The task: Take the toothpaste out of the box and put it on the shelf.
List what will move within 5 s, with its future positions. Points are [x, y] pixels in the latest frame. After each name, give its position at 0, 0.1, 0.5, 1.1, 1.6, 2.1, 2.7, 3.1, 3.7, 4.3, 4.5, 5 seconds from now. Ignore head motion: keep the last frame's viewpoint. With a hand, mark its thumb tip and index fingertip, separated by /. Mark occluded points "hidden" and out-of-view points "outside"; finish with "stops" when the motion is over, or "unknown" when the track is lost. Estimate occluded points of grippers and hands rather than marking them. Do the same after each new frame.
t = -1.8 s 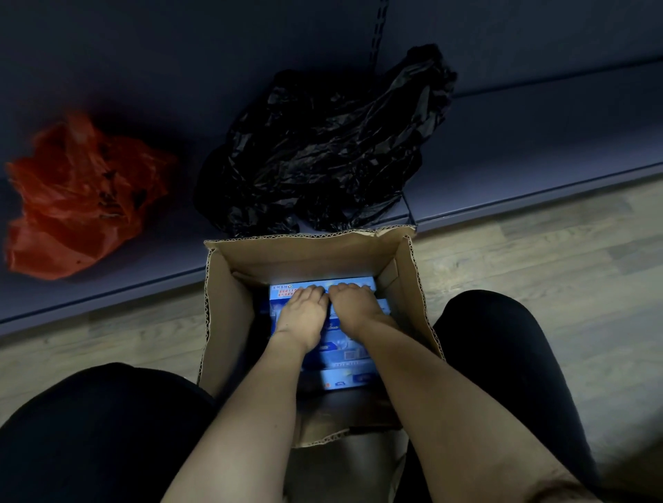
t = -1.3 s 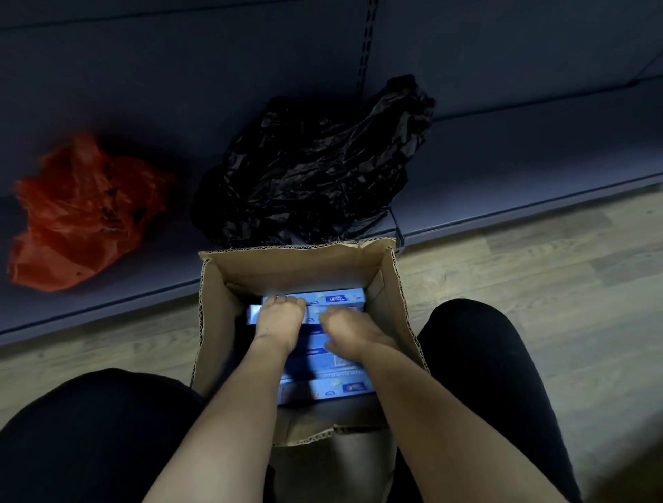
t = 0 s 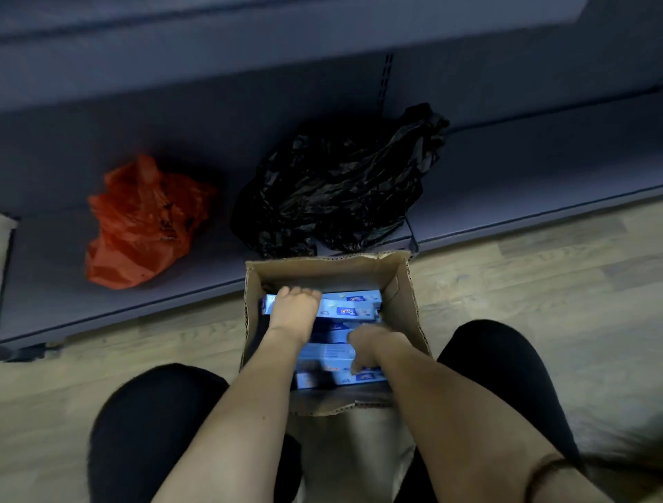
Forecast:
blue Crest toothpaste box: [319, 307] [317, 304] [305, 273] hidden hidden hidden hidden hidden hidden hidden hidden hidden
blue Crest toothpaste box: [345, 356] [344, 355] [401, 379] hidden hidden hidden hidden hidden hidden hidden hidden hidden
left hand: [303, 316]/[314, 291] [301, 313]/[311, 285] [272, 282]/[289, 227] unknown
right hand: [353, 369]/[355, 344] [355, 366]/[357, 341] [438, 413]/[415, 333] unknown

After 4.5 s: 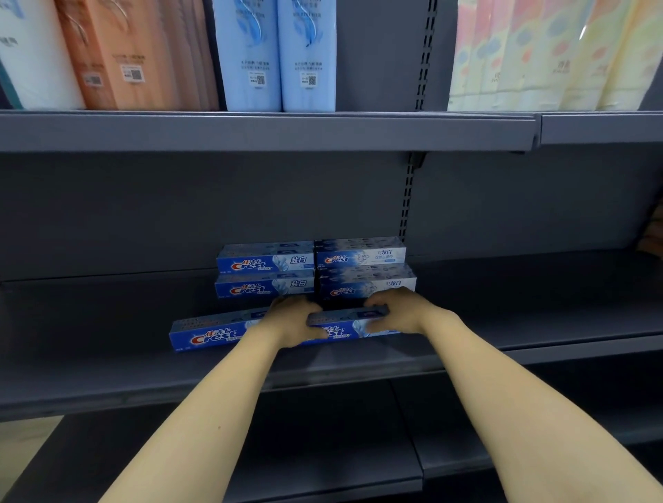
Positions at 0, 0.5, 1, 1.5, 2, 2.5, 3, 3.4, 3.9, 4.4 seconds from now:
blue Crest toothpaste box: [231, 330] [231, 330] [231, 330] [231, 330] [231, 330] [230, 324] [258, 309] [260, 302] [260, 290] [257, 293]
blue Crest toothpaste box: [342, 325] [321, 275] [269, 277] [267, 272] [271, 266] [266, 269] stops
left hand: [329, 330]/[322, 316] [311, 272]/[308, 249] [248, 274]/[247, 253] [249, 268]/[251, 249] [251, 267]/[254, 241] [238, 298]/[240, 280] [237, 313]/[237, 285] [249, 310]/[237, 278] [257, 299]/[243, 268] [254, 305]/[241, 276]
right hand: [366, 326]/[364, 304] [355, 274]/[350, 253] [291, 268]/[288, 250] [299, 277]/[288, 259] [285, 263]/[287, 252] [250, 319]/[256, 295] [283, 309]/[283, 288] [289, 314]/[285, 281] [285, 297]/[286, 270] [282, 298]/[285, 269]

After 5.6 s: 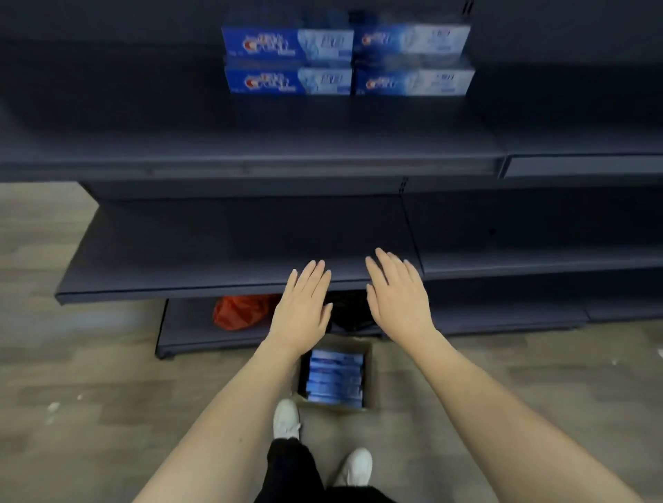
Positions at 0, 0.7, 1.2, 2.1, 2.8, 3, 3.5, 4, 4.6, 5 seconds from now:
blue Crest toothpaste box: [337, 357] [337, 357] [337, 357] [338, 361] [343, 352] [349, 334] [365, 250] [327, 136] [286, 107] [283, 103]
blue Crest toothpaste box: hidden hidden hidden [337, 375] [344, 377] [351, 360] [390, 299] [434, 186] [400, 119] [381, 123]
left hand: [326, 309]/[323, 278] [334, 364]/[335, 341] [328, 366]/[330, 349] [321, 365]/[326, 356] [318, 353]/[328, 343] [319, 334]/[327, 326] [319, 236]/[342, 222] [280, 140]/[285, 115] [250, 109]/[253, 88] [257, 98]/[264, 76]
right hand: [370, 288]/[374, 260] [344, 383]/[346, 361] [342, 377]/[340, 359] [345, 382]/[342, 377] [354, 380]/[351, 371] [364, 364]/[361, 354] [419, 306]/[413, 299] [469, 195]/[460, 179] [428, 118]/[411, 90] [403, 116]/[391, 89]

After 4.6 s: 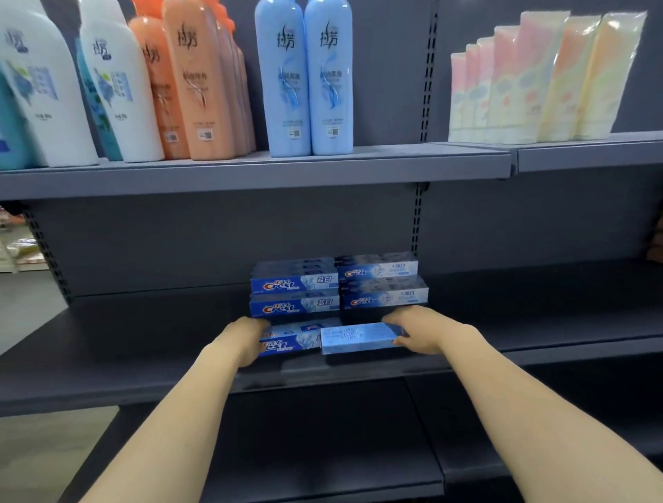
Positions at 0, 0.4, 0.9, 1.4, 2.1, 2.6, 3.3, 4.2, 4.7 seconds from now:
blue Crest toothpaste box: [289, 337] [288, 330] [292, 329] [290, 330] [287, 334] [287, 334] [287, 334] [287, 334] [291, 323]
blue Crest toothpaste box: [373, 337] [361, 336] [357, 334] [354, 346] [354, 345] [326, 330] [285, 316] [288, 315] [292, 306]
left hand: [264, 340]/[267, 323] [269, 329]/[276, 311] [271, 331]/[276, 307] [288, 340]/[303, 307] [347, 348]/[340, 318] [313, 340]/[315, 310] [268, 325]/[268, 292] [272, 334]/[278, 294] [279, 319]/[281, 279]
right hand: [392, 336]/[378, 315] [376, 332]/[366, 311] [370, 335]/[365, 317] [367, 345]/[362, 328] [381, 348]/[378, 311] [357, 342]/[361, 316] [314, 319]/[303, 298] [321, 343]/[309, 305] [328, 347]/[317, 300]

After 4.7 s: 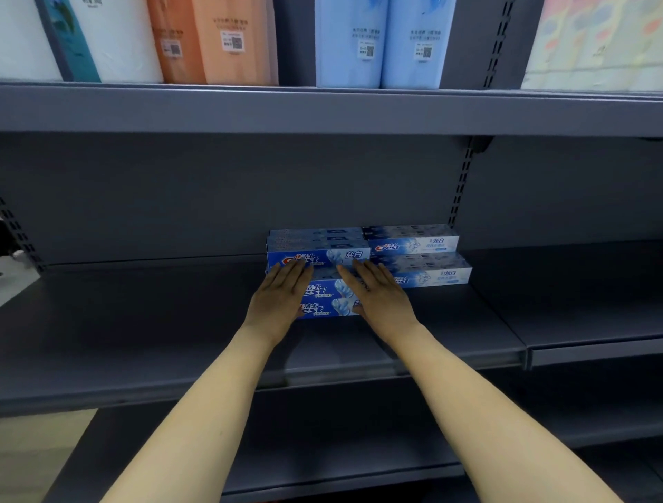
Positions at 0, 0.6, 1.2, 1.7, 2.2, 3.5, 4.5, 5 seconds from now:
blue Crest toothpaste box: [321, 308] [321, 295] stops
blue Crest toothpaste box: [322, 287] [321, 276] [321, 275] [323, 274] [324, 266] [319, 266] stops
left hand: [306, 302]/[309, 255] [305, 288]/[308, 243] [306, 289]/[305, 241] [306, 277]/[301, 247] [317, 274]/[300, 242] outside/[374, 482] outside outside
right hand: [362, 334]/[349, 280] [354, 303]/[343, 257] [355, 310]/[345, 257] [371, 292]/[356, 253] [372, 293]/[358, 263] outside/[440, 489] outside outside

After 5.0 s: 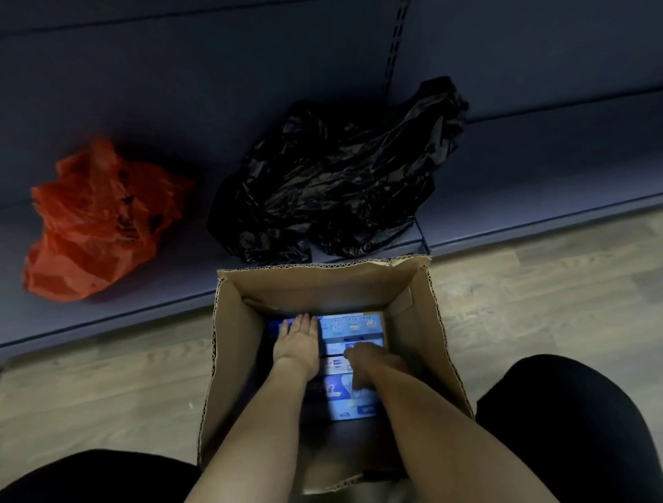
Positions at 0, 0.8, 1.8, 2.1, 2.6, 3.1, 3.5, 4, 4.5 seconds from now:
left hand: [310, 344]/[311, 309] [303, 333]/[310, 318] unknown

